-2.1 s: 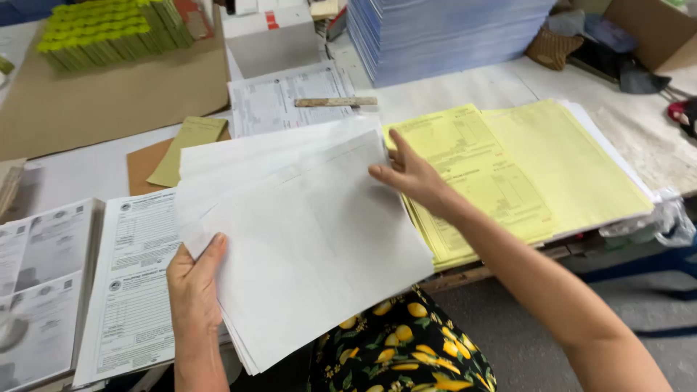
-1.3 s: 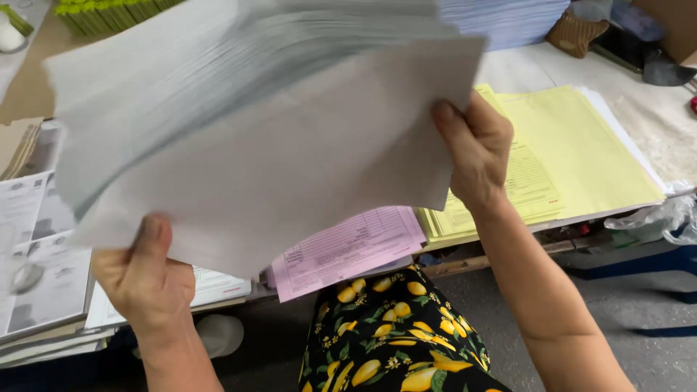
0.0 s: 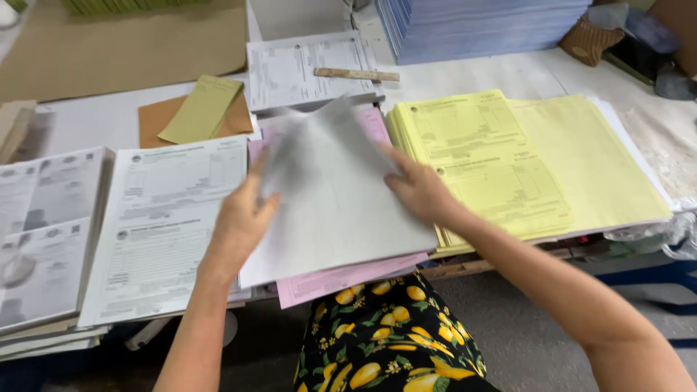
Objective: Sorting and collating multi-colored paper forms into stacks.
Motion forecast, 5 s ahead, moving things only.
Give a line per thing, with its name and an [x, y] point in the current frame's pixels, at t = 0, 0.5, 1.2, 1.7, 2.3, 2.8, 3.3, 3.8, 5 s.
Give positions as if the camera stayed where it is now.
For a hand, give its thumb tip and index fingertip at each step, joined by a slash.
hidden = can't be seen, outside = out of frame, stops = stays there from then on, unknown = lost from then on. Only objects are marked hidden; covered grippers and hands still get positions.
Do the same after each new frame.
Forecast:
stack of white forms: [332, 201] [289, 148] [265, 127] [154, 181] [162, 217] [164, 224] stops
stack of pink forms: [343, 278] [343, 278] [343, 278] [343, 278] [343, 278] [303, 201] [324, 187] [329, 180] [417, 93]
left hand: [278, 202]/[275, 155] [183, 220]/[173, 190] [121, 145]/[176, 147] [87, 162]/[93, 130] [79, 298]/[67, 277] [74, 309]/[71, 285] [233, 298]/[238, 285] [300, 304]/[307, 287] [273, 130]/[236, 83]
right hand: [392, 186]/[379, 146] [412, 172]/[409, 143] [329, 84]/[324, 64] [171, 249]/[142, 242] [161, 291]/[153, 283] [363, 313]/[337, 267] [359, 265]/[337, 234] [364, 240]/[347, 227] [498, 74]/[536, 15]

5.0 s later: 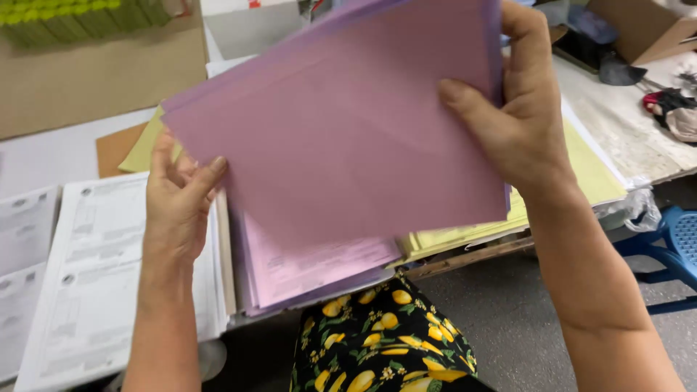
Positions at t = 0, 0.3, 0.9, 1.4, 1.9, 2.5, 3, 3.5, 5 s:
stack of pink forms: [348, 125] [385, 217] [331, 176] [284, 211] [341, 214] [324, 243] [321, 241] [274, 206] [442, 217]
left hand: [224, 163]/[182, 118] [325, 192]/[316, 182] [230, 194]/[238, 214] [185, 268]/[182, 262] [289, 216]/[298, 188] [275, 240]/[245, 185] [250, 226]/[243, 237] [188, 252]/[163, 241] [384, 175]/[418, 143]
right hand: [431, 96]/[458, 38] [429, 168]/[434, 145] [440, 125]/[433, 148] [383, 182]/[384, 160] [361, 166]/[360, 156] [365, 172]/[359, 158] [358, 167]/[350, 161] [406, 150]/[415, 130] [483, 202]/[486, 156]

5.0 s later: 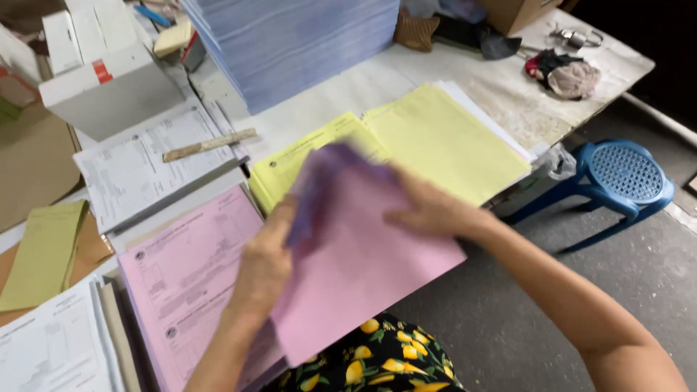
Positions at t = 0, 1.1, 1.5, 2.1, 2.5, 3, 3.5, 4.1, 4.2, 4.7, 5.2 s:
stack of pink forms: [354, 250] [363, 252] [328, 227] [320, 243] [70, 360] [154, 338] [211, 297] [204, 315] stops
stack of yellow forms: [305, 161] [305, 161] [305, 161] [305, 161] [305, 161] [305, 161] [314, 219] [312, 207] [312, 206] [321, 170] [338, 219]
left hand: [275, 235]/[293, 195] [304, 231]/[286, 206] [235, 228]/[247, 223] [250, 247]/[228, 224] [2, 244]/[61, 215] [145, 270]/[90, 225] [200, 177]/[196, 175] [224, 188]/[224, 161] [250, 222]/[283, 172] [319, 191]/[287, 146] [286, 186]/[282, 178]
right hand: [386, 223]/[375, 174] [385, 194]/[386, 158] [428, 167]/[416, 157] [418, 207]/[420, 177] [223, 309]/[200, 308] outside/[213, 362] [374, 282]/[349, 245] [383, 264]/[363, 246] [383, 257]/[363, 242] [376, 187]/[355, 170] [383, 172]/[382, 151]

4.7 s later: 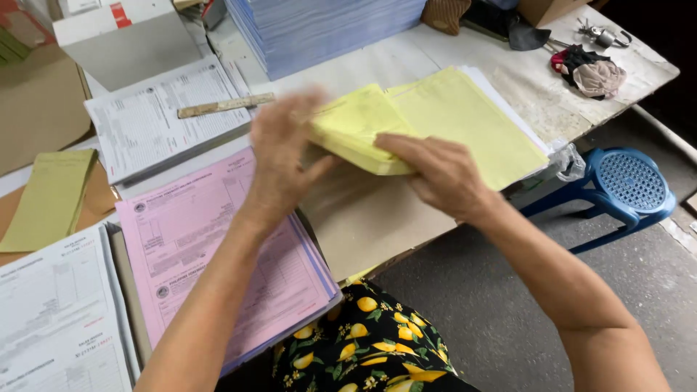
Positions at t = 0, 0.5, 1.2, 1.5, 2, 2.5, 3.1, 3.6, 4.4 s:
stack of yellow forms: [359, 131] [361, 190] [372, 200] [368, 202] [369, 207] [369, 148] [378, 155] [355, 135] [383, 221]
left hand: [340, 159]/[316, 106] [303, 152]/[298, 145] [325, 178]/[318, 139] [301, 160]/[295, 140] [318, 160]/[298, 137] [257, 127]/[272, 141] [302, 177]/[262, 132] [273, 143]/[273, 137] [327, 203]/[345, 181]
right hand: [402, 162]/[385, 140] [406, 150]/[405, 129] [396, 148]/[395, 137] [398, 145]/[401, 126] [395, 146]/[396, 119] [471, 97]/[444, 94] [440, 154]/[474, 102] [427, 121]/[434, 90] [399, 163]/[392, 142]

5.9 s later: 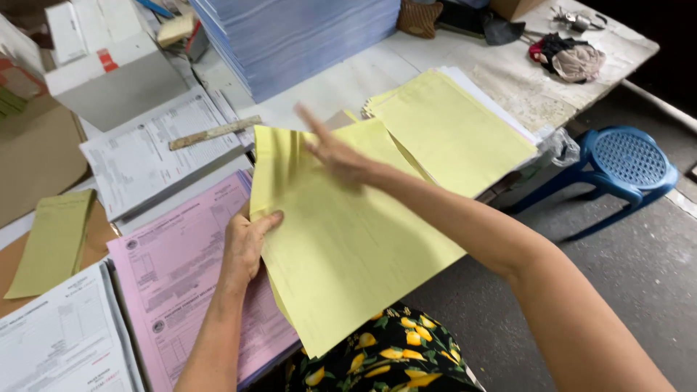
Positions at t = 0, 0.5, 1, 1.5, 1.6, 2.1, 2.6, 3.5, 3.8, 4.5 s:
stack of yellow forms: [343, 234] [349, 239] [356, 247] [110, 238] [89, 257] [88, 338] [90, 312] [203, 335] [231, 332] [59, 319]
left hand: [279, 215]/[277, 199] [283, 217]/[271, 197] [280, 215]/[265, 189] outside outside outside outside [139, 294]/[130, 270] [152, 341]/[119, 294] outside
right hand: [305, 144]/[306, 105] [392, 142]/[391, 157] [369, 171]/[368, 150] [296, 108]/[293, 108] [296, 157]/[293, 153] [235, 242]/[238, 156] [242, 206]/[236, 188] [251, 270]/[227, 214] [256, 246]/[248, 214] [213, 167]/[240, 188]

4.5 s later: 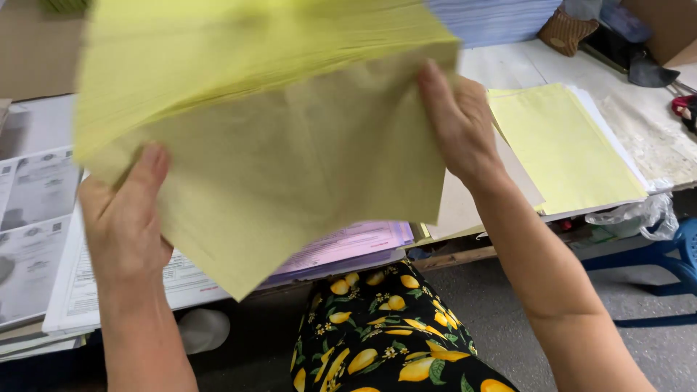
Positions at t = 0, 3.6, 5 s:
stack of yellow forms: [283, 131] [404, 149] [404, 149]
single white form: hidden [322, 160] [484, 151]
left hand: [153, 148]/[169, 144] [426, 353]/[430, 330] [152, 294]/[165, 273]
right hand: [420, 75]/[407, 110] [357, 238]/[322, 230] [500, 236]/[494, 223]

